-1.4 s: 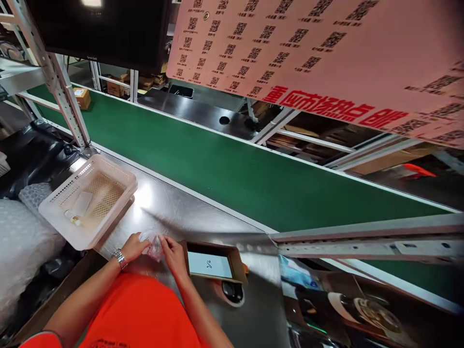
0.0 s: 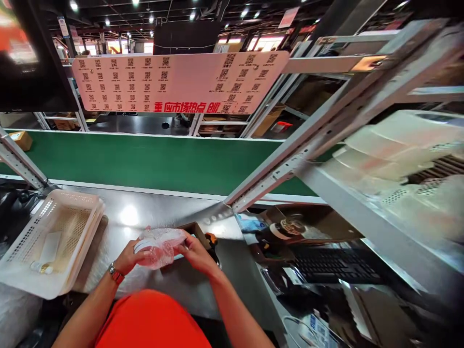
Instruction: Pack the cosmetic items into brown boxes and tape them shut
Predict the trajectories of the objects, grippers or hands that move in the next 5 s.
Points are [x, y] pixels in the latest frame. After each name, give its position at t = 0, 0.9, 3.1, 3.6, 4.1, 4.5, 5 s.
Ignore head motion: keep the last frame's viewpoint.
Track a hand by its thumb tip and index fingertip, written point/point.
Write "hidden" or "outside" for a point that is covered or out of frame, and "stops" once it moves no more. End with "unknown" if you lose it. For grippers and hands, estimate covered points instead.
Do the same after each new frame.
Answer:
clear bubble wrap piece: [160, 247] [183, 236] [188, 292] stops
brown cardboard box with light blue carton: [193, 241] [193, 241] [183, 244] [170, 247] [159, 251] [166, 249] [162, 250]
small bottle with white cap: [43, 267] [43, 267] [43, 267] [58, 249] [72, 234] [163, 241] [164, 242]
right hand: [173, 245]/[169, 238] [193, 237]/[187, 232] [194, 230]/[195, 221] unknown

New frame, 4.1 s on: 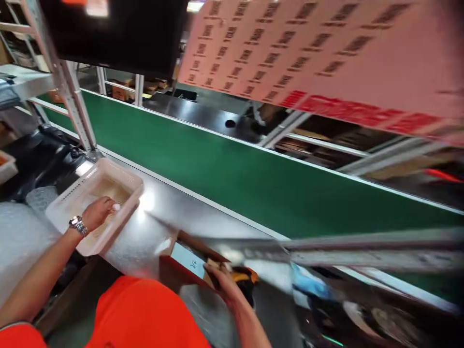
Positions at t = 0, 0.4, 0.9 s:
brown cardboard box with light blue carton: [193, 262] [206, 268] [201, 265]
small bottle with white cap: [115, 207] [204, 256] [202, 257]
left hand: [114, 210]/[118, 208] [201, 256]/[202, 254] [188, 277]/[180, 250]

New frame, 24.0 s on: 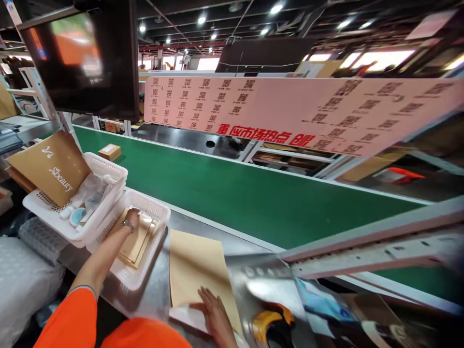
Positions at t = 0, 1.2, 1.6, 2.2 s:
small white cosmetic item: [145, 221] hidden [188, 253] [208, 312]
right hand: [205, 310]/[194, 292] [209, 312]/[201, 296] [196, 270]/[193, 258] [222, 305]/[221, 311]

